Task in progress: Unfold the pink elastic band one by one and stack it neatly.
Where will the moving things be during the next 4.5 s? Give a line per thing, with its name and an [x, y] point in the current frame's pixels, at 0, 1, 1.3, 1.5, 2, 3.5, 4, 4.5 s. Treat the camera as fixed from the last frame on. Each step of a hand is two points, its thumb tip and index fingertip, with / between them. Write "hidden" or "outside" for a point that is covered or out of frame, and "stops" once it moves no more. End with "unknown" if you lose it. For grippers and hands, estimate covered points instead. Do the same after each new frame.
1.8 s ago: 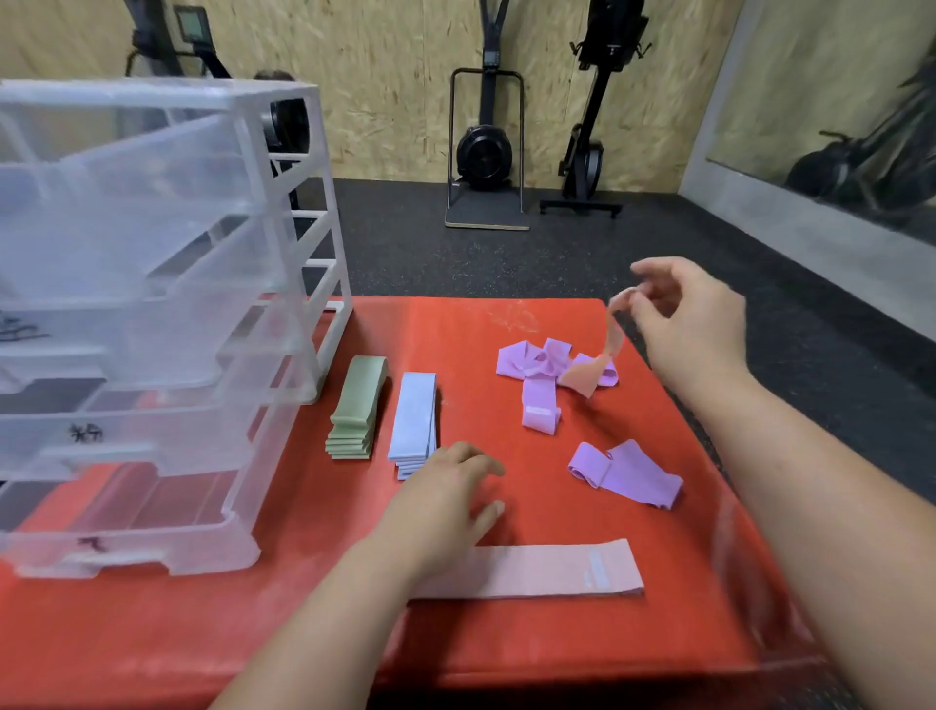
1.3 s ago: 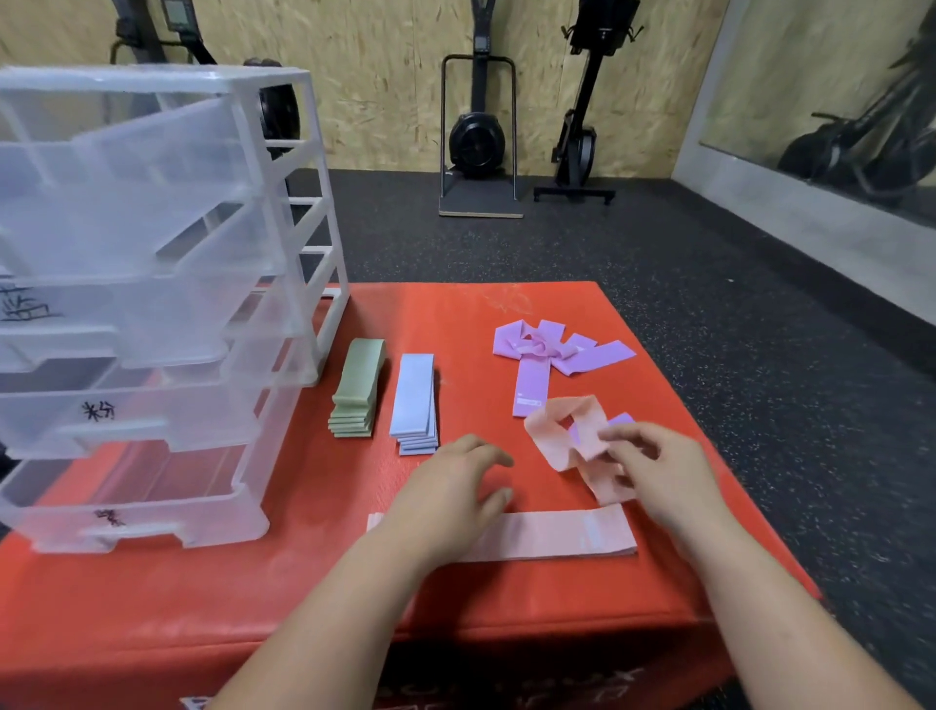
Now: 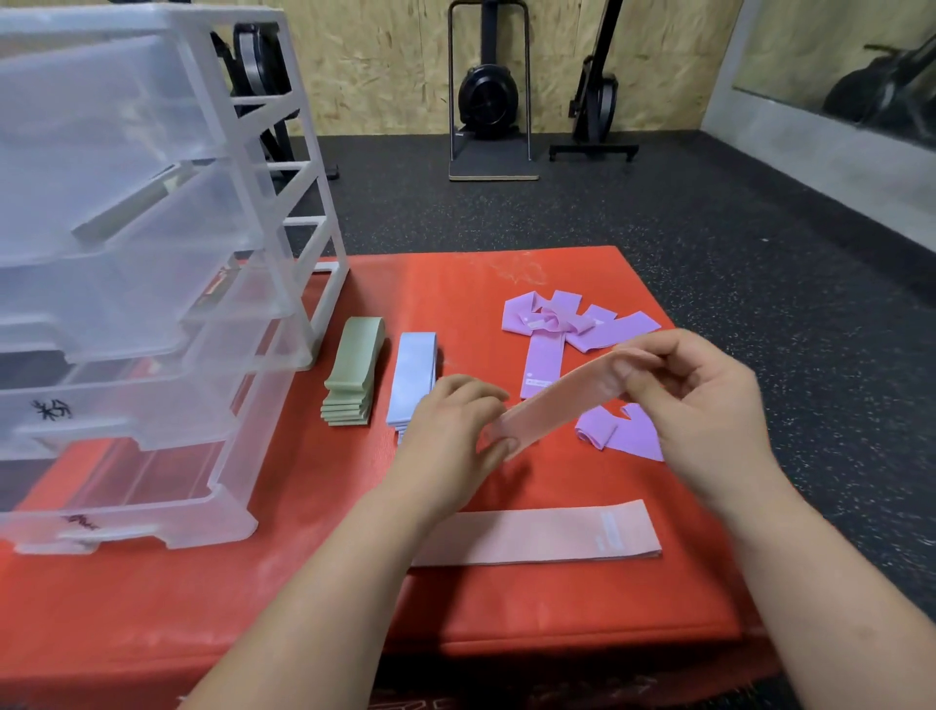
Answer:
pink elastic band: [563, 400] [511, 492] [508, 520] [510, 536] [511, 540] [543, 533] [545, 542] [508, 523]
stack of pink elastic bands: [524, 536] [524, 536] [524, 536] [524, 536] [524, 536] [543, 539] [522, 549] [492, 540]
left hand: [513, 444]/[505, 423] [380, 481]/[373, 472] [369, 507]/[365, 496] [369, 511]/[372, 500] [404, 548]/[412, 476] [465, 578]/[469, 518] [552, 451]/[550, 488] [511, 486]/[519, 474]
right hand: [622, 372]/[618, 361] [647, 473]/[648, 477] [641, 497]/[649, 483] [637, 512]/[645, 504] [624, 561]/[609, 490] [643, 532]/[634, 505] [565, 472]/[569, 461] [510, 571]/[522, 445]

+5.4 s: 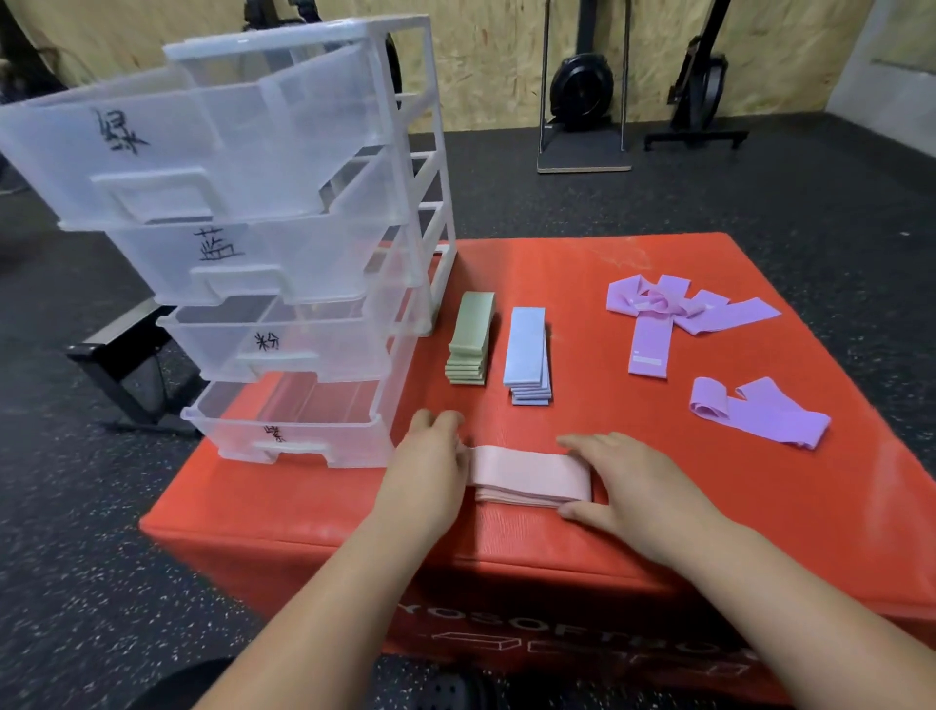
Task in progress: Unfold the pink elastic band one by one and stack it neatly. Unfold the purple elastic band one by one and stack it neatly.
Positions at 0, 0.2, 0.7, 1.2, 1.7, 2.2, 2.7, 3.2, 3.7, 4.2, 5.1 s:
pink elastic band: [526, 470] [532, 472] [540, 474] [542, 476] [542, 477] [485, 427] [465, 435] [471, 432] [441, 459] stops
stack of pink elastic bands: [526, 486] [529, 487] [540, 491] [542, 492] [542, 487] [490, 440] [467, 445] [476, 440] [443, 469] stops
purple elastic band: [651, 340] [651, 340] [651, 340] [651, 340] [651, 340] [651, 340] [651, 340] [651, 340] [651, 340] [651, 340] [651, 435]
purple elastic band: [760, 413] [760, 413] [760, 413] [760, 413] [760, 413] [760, 413] [760, 413] [760, 413] [760, 413] [760, 413] [775, 433]
left hand: [454, 453]/[459, 425] [489, 451]/[491, 416] [519, 507]/[521, 437] [525, 513]/[531, 437] [537, 510]/[539, 443] [481, 438]/[479, 431] [449, 448]/[444, 434] [465, 447]/[452, 433] [617, 465]/[615, 423] [632, 455]/[623, 413] [667, 519]/[675, 498]
right hand: [554, 505]/[556, 430] [556, 501]/[553, 430] [566, 508]/[552, 441] [568, 511]/[558, 450] [571, 487]/[559, 434] [526, 404]/[522, 348] [478, 425]/[481, 417] [511, 430]/[506, 415] [653, 461]/[651, 421] [640, 403]/[647, 374] [708, 523]/[705, 509]

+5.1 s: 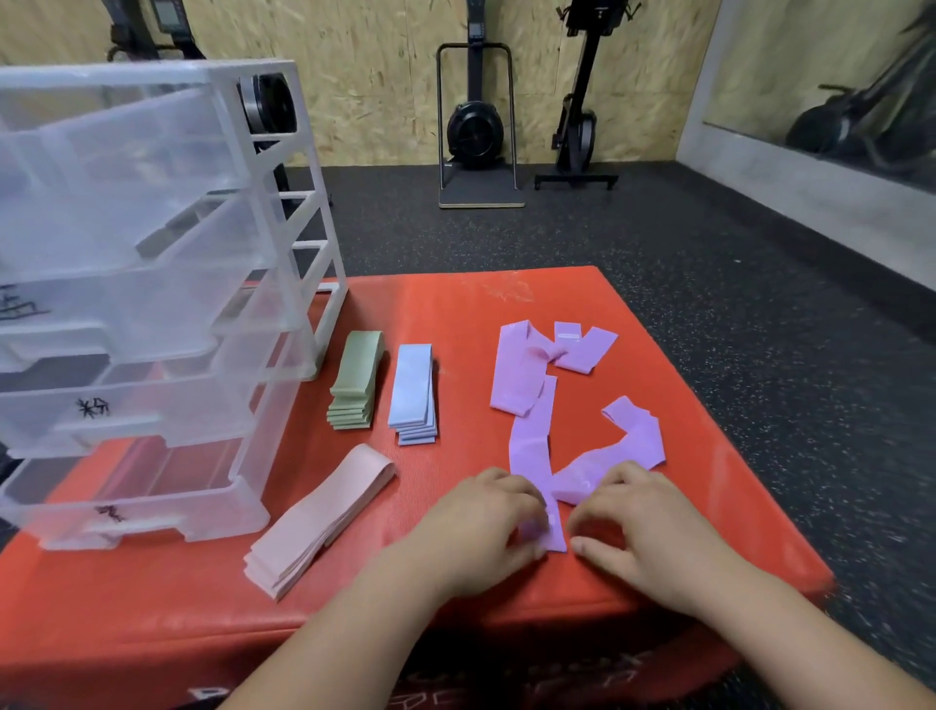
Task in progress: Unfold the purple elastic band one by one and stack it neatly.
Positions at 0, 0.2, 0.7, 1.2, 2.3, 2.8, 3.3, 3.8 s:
purple elastic band: [531, 461] [533, 463] [550, 450] [582, 485] [565, 549] [573, 555] stops
purple elastic band: [622, 451] [635, 445] [651, 456] [651, 456] [651, 456] [651, 456] [620, 414] [560, 427]
left hand: [540, 545]/[548, 522] [540, 540]/[539, 530] [562, 526]/[558, 526] [592, 516]/[600, 460] [448, 530]/[465, 518] [488, 507]/[492, 484] [505, 463]/[510, 445] [548, 415]/[540, 390]
right hand: [574, 544]/[573, 530] [605, 510]/[607, 484] [559, 499]/[566, 515] [618, 526]/[600, 486] [687, 542]/[692, 515] [645, 490]/[644, 473] [623, 405]/[635, 389] [563, 424]/[563, 390]

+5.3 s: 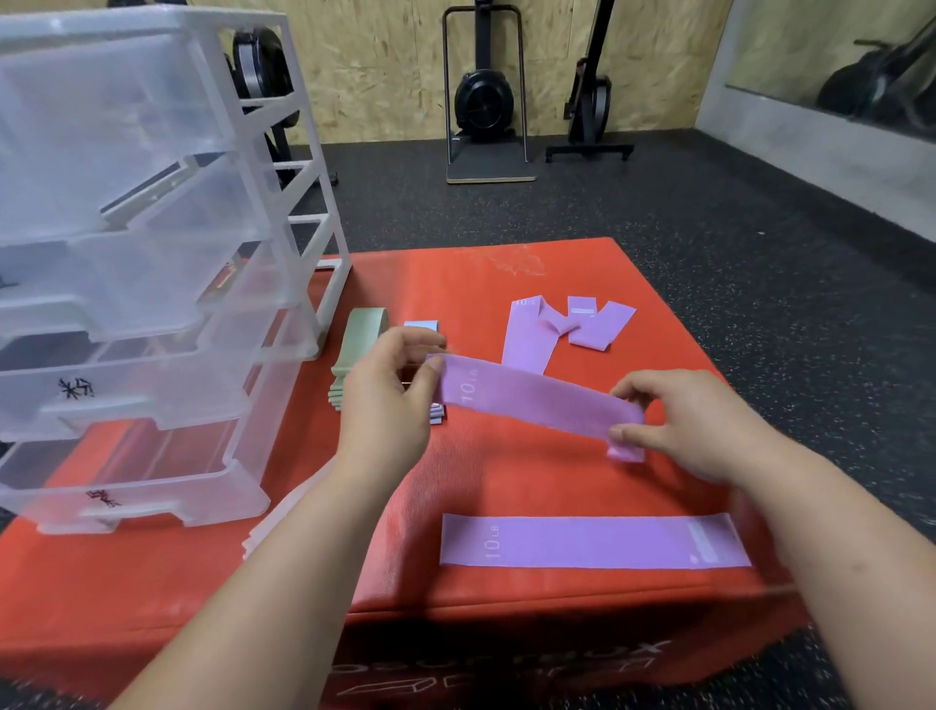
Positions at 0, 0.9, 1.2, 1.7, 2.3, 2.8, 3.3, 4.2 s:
purple elastic band: [538, 398] [591, 482] [591, 529] [591, 540] stops
left hand: [431, 361]/[440, 345] [456, 455]/[443, 433] [454, 496]/[450, 475] [465, 511]/[465, 473] [470, 564]/[479, 491] [503, 481]/[502, 434] [513, 427]/[514, 408] [526, 431]/[525, 412]
right hand: [615, 437]/[613, 413] [732, 485]/[729, 460] [729, 531]/[729, 505] [721, 551]/[710, 499] [733, 588]/[700, 516] [634, 475]/[624, 436] [516, 418]/[517, 387] [694, 431]/[653, 403]

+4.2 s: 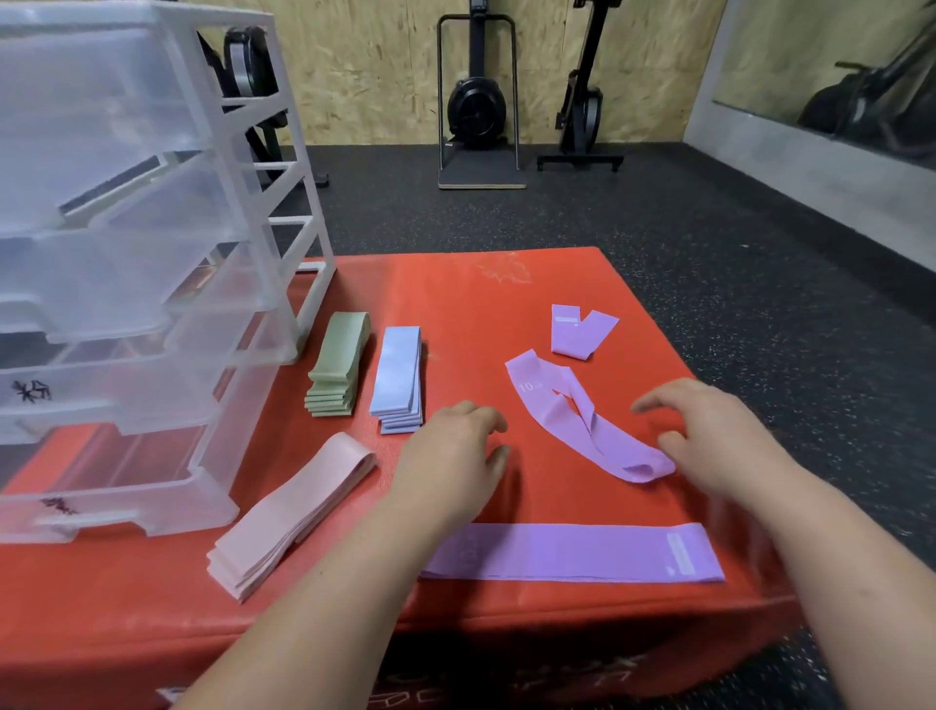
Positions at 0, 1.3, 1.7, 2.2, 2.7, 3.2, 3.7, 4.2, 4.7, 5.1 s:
purple elastic band: [582, 422] [566, 436] [558, 433] [588, 427] [578, 435] [582, 429] [562, 435] [554, 436] [563, 447] [565, 437]
left hand: [504, 441]/[504, 421] [482, 428]/[502, 418] [494, 444]/[478, 411] [470, 423]/[473, 401] [474, 430]/[479, 410] [470, 422]/[474, 410] [472, 426]/[474, 408] stops
right hand: [671, 443]/[631, 414] [649, 403]/[624, 385] [622, 462]/[615, 430] [720, 433]/[690, 416] [678, 444]/[663, 420] [693, 417]/[683, 408] [644, 420]/[650, 392] [614, 430]/[602, 402] [663, 447]/[628, 435] [641, 421]/[644, 422]

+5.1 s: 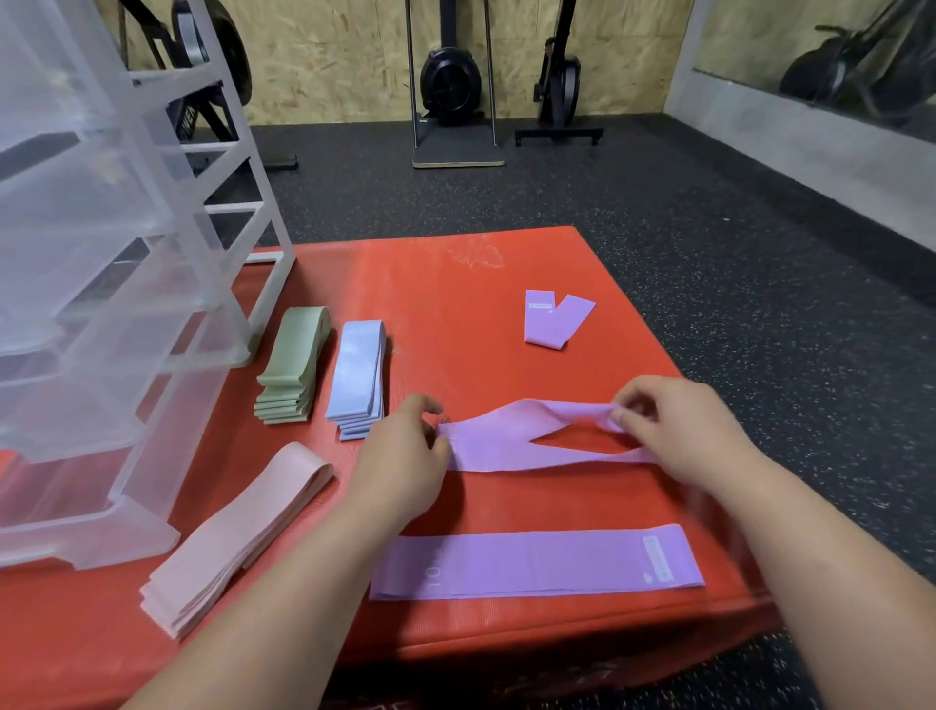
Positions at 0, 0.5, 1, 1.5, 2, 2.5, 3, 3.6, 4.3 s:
purple elastic band: [538, 435] [554, 432] [544, 428] [557, 397] [553, 441] [564, 438] [572, 456] [537, 545] [536, 551]
left hand: [436, 433]/[442, 407] [437, 424]/[440, 401] [438, 424]/[440, 402] [432, 416]/[433, 414] [450, 428]/[442, 416] [448, 426]/[438, 429] [436, 446]/[423, 447] [397, 531]/[370, 529] [405, 539]/[385, 498]
right hand: [617, 416]/[620, 417] [648, 410]/[639, 388] [631, 422]/[634, 413] [681, 367]/[670, 384] [649, 427]/[671, 429] [679, 433]/[678, 430] [725, 465]/[716, 445] [697, 539]/[696, 528] [674, 568]/[663, 503]

